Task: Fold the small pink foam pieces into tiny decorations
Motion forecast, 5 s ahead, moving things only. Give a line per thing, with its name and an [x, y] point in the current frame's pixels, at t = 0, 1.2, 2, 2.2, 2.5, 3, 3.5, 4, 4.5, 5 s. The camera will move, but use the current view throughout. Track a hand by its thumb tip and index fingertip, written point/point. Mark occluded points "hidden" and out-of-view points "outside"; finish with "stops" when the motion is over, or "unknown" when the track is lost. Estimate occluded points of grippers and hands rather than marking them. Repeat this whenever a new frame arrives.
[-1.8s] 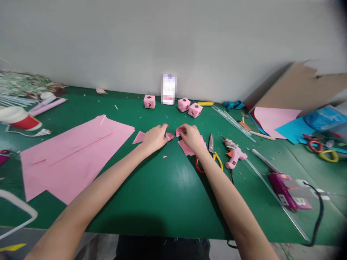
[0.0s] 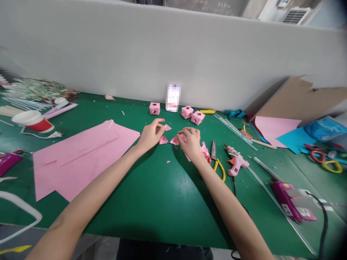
pink foam triangle piece: hidden hidden [158, 153] [158, 155] [159, 157] [158, 158] [159, 156] [160, 155] [168, 149] [167, 150]
stack of pink foam triangles: hidden [150, 147] [155, 157] [155, 159] [156, 161] [154, 161] [155, 159] [154, 158] [158, 159] [145, 151]
left hand: [165, 127]/[165, 122] [151, 149]/[151, 141] [159, 158]/[162, 146] [160, 160]/[164, 148] [162, 163]/[166, 150] [165, 170]/[163, 148] [163, 165]/[163, 147] [163, 163]/[162, 147] [160, 161]/[164, 149] [147, 151]/[149, 137]
right hand: [178, 135]/[178, 135] [171, 151]/[167, 147] [166, 155]/[163, 152] [164, 154]/[163, 153] [162, 157]/[163, 157] [163, 156]/[159, 156] [164, 156]/[159, 152] [166, 156]/[162, 155] [172, 149]/[172, 149] [171, 152]/[171, 150]

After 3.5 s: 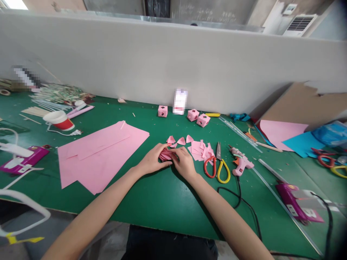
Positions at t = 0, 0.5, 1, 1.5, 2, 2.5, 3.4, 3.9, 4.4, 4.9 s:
pink foam triangle piece: [167, 154] [168, 153] [176, 148] [175, 149] [173, 152] [175, 158] [177, 158] stops
stack of pink foam triangles: [164, 157] [164, 155] [166, 157] [155, 149] [153, 151] stops
left hand: [171, 163]/[171, 146] [171, 160]/[170, 146] [168, 159]/[172, 148] [156, 149]/[158, 137] [172, 154]/[168, 141] [176, 156]/[171, 146] [181, 164]/[176, 151] stops
right hand: [172, 154]/[167, 151] [174, 154]/[171, 153] [180, 148]/[180, 148] [178, 150]/[178, 149] [176, 154]/[178, 149] [181, 168]/[175, 157] [180, 159]/[183, 156] [180, 158]/[180, 158] stops

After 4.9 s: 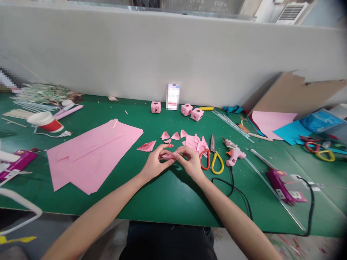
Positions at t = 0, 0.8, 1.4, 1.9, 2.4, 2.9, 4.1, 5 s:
left hand: [176, 160]/[172, 147] [172, 154]/[165, 144] stops

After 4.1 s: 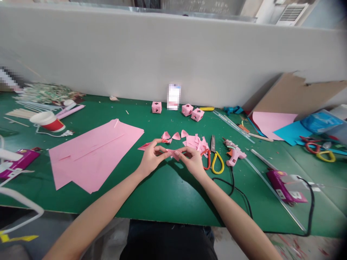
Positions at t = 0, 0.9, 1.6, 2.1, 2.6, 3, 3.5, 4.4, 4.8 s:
left hand: [172, 153]/[165, 142] [172, 151]/[166, 143] [170, 149]/[163, 134] [166, 147]/[157, 131] [172, 152]/[163, 136] [173, 154]/[165, 139] [173, 155]/[166, 138] [176, 157]/[169, 140] [176, 159]/[171, 141]

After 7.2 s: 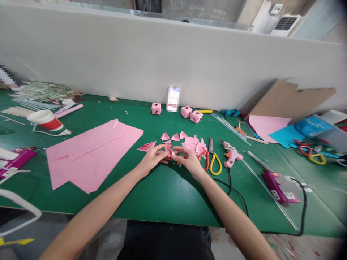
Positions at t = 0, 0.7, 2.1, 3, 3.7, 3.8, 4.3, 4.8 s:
pink foam triangle piece: [171, 153] [168, 152] [171, 158] [173, 152] [175, 158] stops
left hand: [171, 152]/[171, 146] [170, 152]/[169, 146] [171, 157]/[169, 147] [172, 154]/[168, 146] [174, 159]/[169, 146] [173, 157]/[169, 145] [172, 155]/[167, 144] [172, 154]/[166, 144]
right hand: [172, 156]/[172, 148] [174, 153]/[173, 151] [171, 157]/[170, 157] [175, 152]/[174, 154] stops

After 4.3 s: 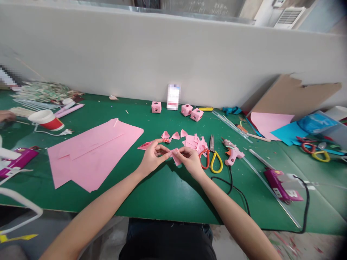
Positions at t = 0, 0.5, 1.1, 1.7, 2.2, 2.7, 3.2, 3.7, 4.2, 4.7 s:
pink foam triangle piece: [176, 157] [176, 157] [174, 157] [174, 158] [171, 160] [170, 158] [169, 156] stops
right hand: [174, 151]/[175, 155] [176, 150]/[175, 153] [173, 152]/[175, 158] [172, 153]/[174, 160] [171, 156]/[174, 162] [172, 156]/[172, 159] [173, 154]/[173, 158] [173, 153]/[174, 156] stops

